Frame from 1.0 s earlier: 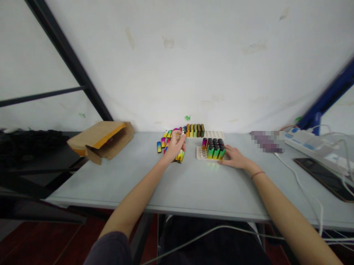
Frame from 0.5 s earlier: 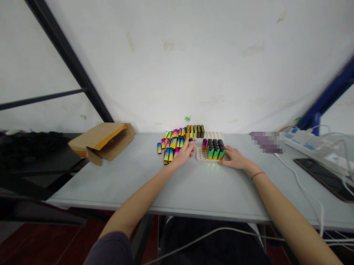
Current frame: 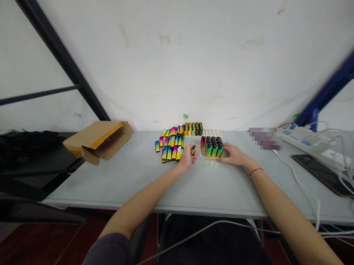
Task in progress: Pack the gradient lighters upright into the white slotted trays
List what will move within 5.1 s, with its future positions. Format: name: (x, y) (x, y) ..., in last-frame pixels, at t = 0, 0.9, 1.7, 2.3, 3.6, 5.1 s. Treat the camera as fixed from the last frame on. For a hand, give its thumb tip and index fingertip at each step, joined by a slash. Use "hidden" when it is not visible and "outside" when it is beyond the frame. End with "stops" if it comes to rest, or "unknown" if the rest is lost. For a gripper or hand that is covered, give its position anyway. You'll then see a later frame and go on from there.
gold gradient lighter: (194, 149) (192, 150) (202, 144) stops
left hand: (194, 144)/(194, 154) (192, 143)/(193, 154) (205, 146)/(207, 144) (202, 146)/(207, 142) (173, 132)/(174, 129) (179, 131)/(184, 141)

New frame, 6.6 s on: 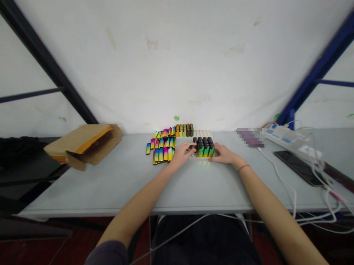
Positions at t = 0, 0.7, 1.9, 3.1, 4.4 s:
blue-yellow gradient lighter: (148, 149) (148, 149) (153, 132) (182, 142) (178, 144)
left hand: (196, 149)/(197, 147) (190, 144)/(192, 138) (154, 133)/(154, 133) (189, 136)/(186, 143) (177, 137)/(179, 145)

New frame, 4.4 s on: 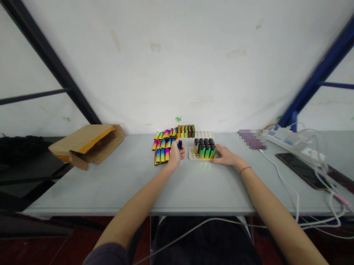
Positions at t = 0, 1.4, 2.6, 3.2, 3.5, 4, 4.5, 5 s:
blue-yellow gradient lighter: (180, 145) (197, 150) stops
magenta-yellow gradient lighter: (154, 145) (154, 145) (154, 143) (185, 143) (183, 145) (183, 148) (182, 148) (187, 146)
left hand: (179, 138)/(181, 146) (195, 149)/(198, 146) (153, 144)/(154, 146) (187, 138)/(187, 142) (184, 135)/(186, 146) (181, 141)/(184, 150) (180, 138)/(184, 150) (188, 140)/(190, 147)

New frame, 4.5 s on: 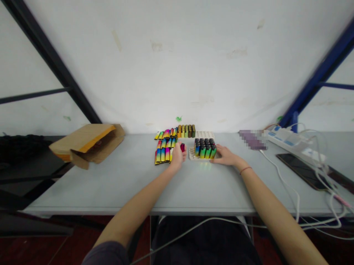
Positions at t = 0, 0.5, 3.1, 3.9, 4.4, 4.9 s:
magenta-yellow gradient lighter: (183, 148) (187, 146) (198, 152) stops
pale gold gradient lighter: (157, 135) (157, 135) hidden (184, 126) (187, 142) (182, 146)
left hand: (180, 138)/(184, 149) (188, 139)/(190, 147) unknown

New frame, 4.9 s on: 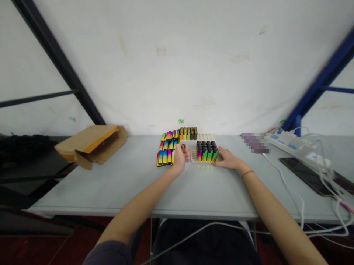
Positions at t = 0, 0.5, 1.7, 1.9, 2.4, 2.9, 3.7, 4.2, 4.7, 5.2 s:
pale gold gradient lighter: (184, 149) (184, 149) (192, 147) stops
silver-gold gradient lighter: (173, 157) (173, 157) (173, 157) (173, 157) (173, 157) (186, 154) (175, 145) (174, 145) (175, 146) (188, 146)
left hand: (182, 141)/(183, 151) (179, 136)/(184, 152) (193, 147)/(196, 145) (192, 146)/(194, 142) (182, 145)/(184, 141) (187, 155)/(185, 155) (172, 134)/(176, 147) (168, 137)/(174, 147) (172, 137)/(177, 146) (189, 141)/(190, 143)

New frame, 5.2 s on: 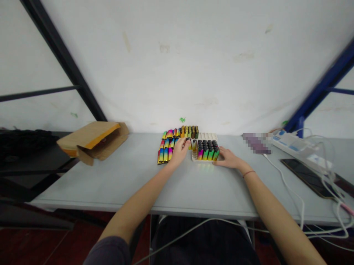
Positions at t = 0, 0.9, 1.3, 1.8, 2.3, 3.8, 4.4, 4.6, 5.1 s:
green gradient lighter: hidden hidden hidden (185, 157) (187, 143) (179, 144) (188, 142) (193, 145) (194, 148)
left hand: (190, 140)/(191, 141) (189, 146)/(195, 144) (177, 149)/(175, 152) (183, 159)/(181, 158) (186, 138)/(189, 147) (178, 136)/(180, 146) (190, 140)/(190, 143) (194, 145)/(194, 143) (194, 149)/(194, 145)

